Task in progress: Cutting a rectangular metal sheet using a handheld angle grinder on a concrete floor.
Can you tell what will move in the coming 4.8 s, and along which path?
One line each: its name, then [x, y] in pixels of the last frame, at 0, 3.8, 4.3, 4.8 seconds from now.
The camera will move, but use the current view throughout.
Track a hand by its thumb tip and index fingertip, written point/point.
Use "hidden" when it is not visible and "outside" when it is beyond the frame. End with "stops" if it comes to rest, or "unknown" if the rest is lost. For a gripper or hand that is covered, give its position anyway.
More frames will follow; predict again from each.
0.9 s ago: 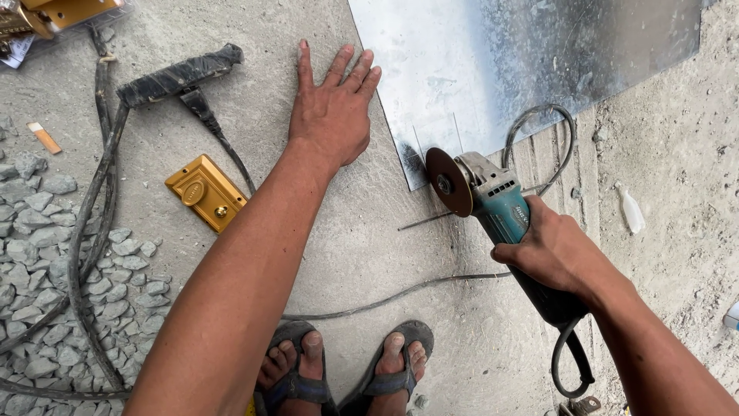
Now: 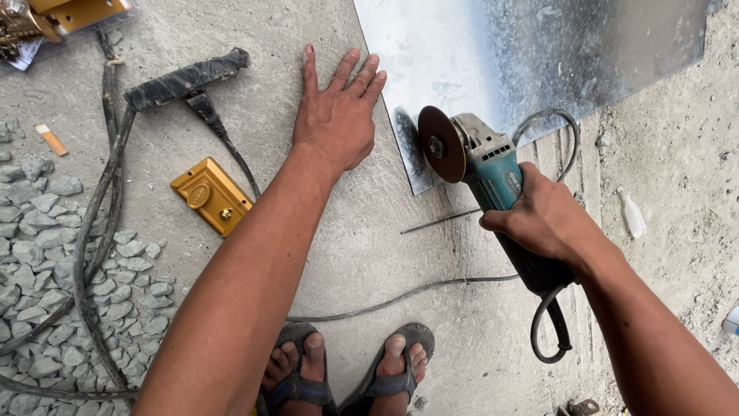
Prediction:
teal angle grinder: [499, 185] hidden [686, 145] [666, 200]
rectangular galvanized metal sheet: [514, 58] [514, 58] [514, 58] [547, 62]
left hand: [366, 109]/[384, 72] [410, 175]/[405, 186] [381, 91]/[374, 101] [393, 73]/[390, 94]

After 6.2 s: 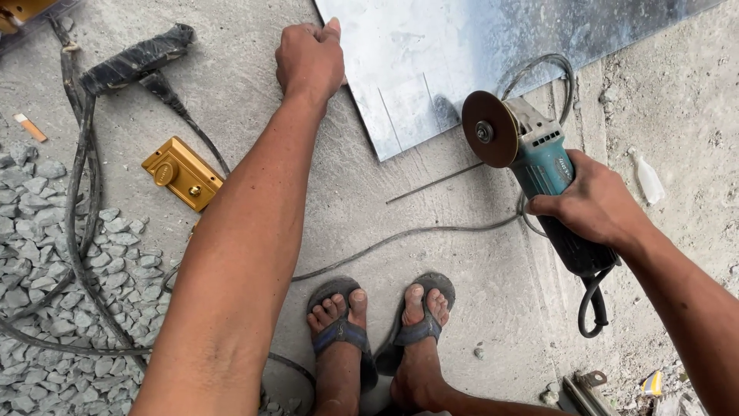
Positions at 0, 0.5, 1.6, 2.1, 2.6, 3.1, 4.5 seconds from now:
teal angle grinder: [546, 176] [544, 175] [540, 166] [538, 161] [539, 162] [539, 161] [534, 141]
rectangular galvanized metal sheet: [485, 44] [486, 37] [482, 26] [476, 25] [468, 21] [464, 18] [463, 13]
right hand: [525, 208]/[541, 172] [523, 204]/[546, 164] [519, 196]/[549, 151] [515, 191]/[553, 141] [520, 193]/[546, 148] [518, 190]/[566, 134] [512, 174]/[550, 118]

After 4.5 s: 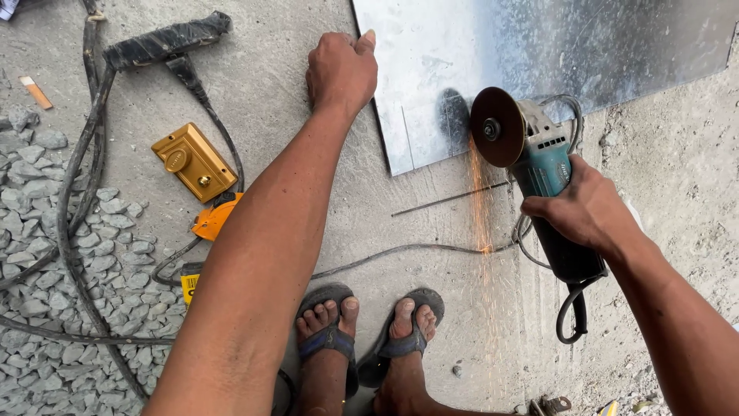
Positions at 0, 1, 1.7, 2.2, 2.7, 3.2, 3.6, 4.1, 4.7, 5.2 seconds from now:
teal angle grinder: [543, 177] [544, 158] [543, 151] [546, 189] [542, 153] [545, 165] [544, 147] [546, 184] [546, 197] [547, 194]
rectangular galvanized metal sheet: [520, 58] [523, 41] [525, 28] [523, 46] [519, 50] [522, 51] [525, 50] [517, 57] stops
right hand: [520, 205]/[559, 157] [518, 188]/[550, 140] [515, 181]/[569, 125] [523, 214]/[555, 173] [515, 180]/[573, 130] [518, 191]/[567, 144] [516, 175]/[550, 132] [527, 212]/[560, 168] [525, 223]/[551, 201] [527, 219]/[551, 196]

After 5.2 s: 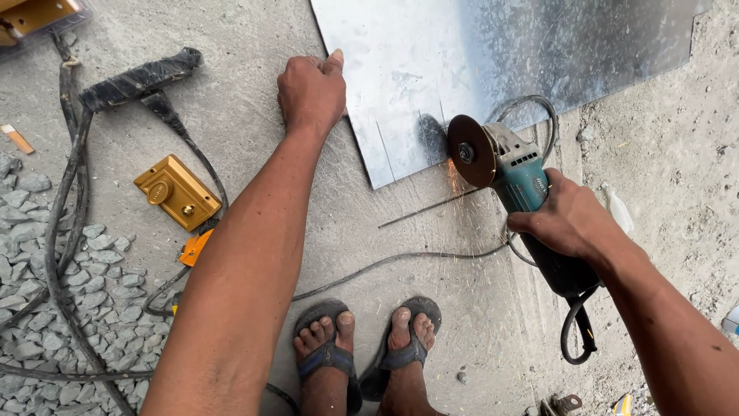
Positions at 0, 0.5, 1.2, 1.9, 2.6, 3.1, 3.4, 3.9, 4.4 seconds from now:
teal angle grinder: [525, 193] [520, 181] [521, 173] [519, 170] [519, 163] [518, 152] [521, 153] [519, 149] [517, 146]
left hand: [337, 51]/[332, 80] [334, 52]/[332, 79] [335, 53]/[331, 78] [335, 51]/[330, 78] [334, 51]/[329, 79] [334, 51]/[328, 77] [336, 50]/[324, 72] stops
right hand: [508, 219]/[530, 194] [497, 208]/[540, 161] [503, 200]/[535, 160] [498, 200]/[539, 151] [497, 192]/[536, 143] [497, 183]/[542, 133] [498, 185]/[529, 144] [493, 179]/[541, 128] [497, 181]/[522, 149]

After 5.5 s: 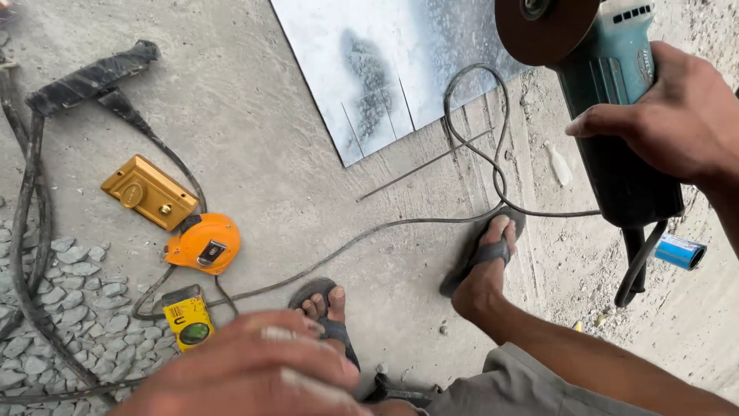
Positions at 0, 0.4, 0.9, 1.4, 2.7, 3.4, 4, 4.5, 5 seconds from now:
teal angle grinder: [612, 87] outside outside outside [470, 41] [470, 50] stops
left hand: [282, 78]/[270, 112] [365, 287]/[371, 318] unknown
right hand: [570, 125]/[614, 74] [593, 47]/outside [592, 13]/outside [533, 78]/[501, 9] [501, 70]/[463, 27] [502, 73]/[460, 34] [500, 74]/[461, 32] [498, 74]/[460, 32] [494, 79]/[459, 31]

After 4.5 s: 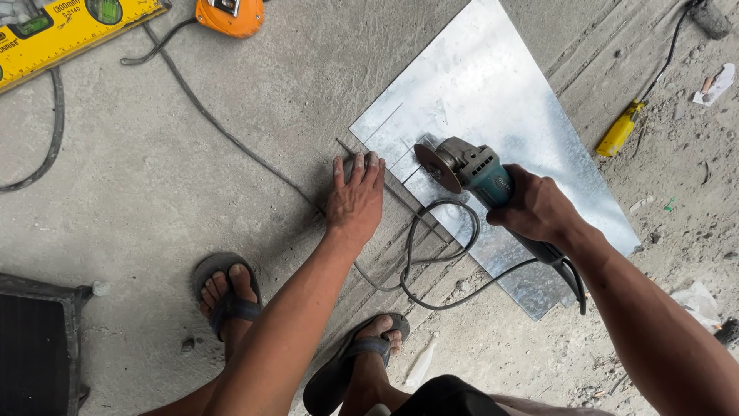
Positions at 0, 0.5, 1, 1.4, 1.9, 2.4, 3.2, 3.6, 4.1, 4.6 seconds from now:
teal angle grinder: [492, 187] [490, 186] [489, 183] [488, 181] [487, 181] [484, 178] [480, 172] [477, 169] [473, 167] [470, 163]
right hand: [488, 218]/[498, 176] [484, 216]/[498, 175] [476, 214]/[496, 171] [476, 214]/[493, 171] [481, 212]/[492, 171] [483, 212]/[492, 173] [475, 209]/[487, 171] [469, 204]/[482, 166] stops

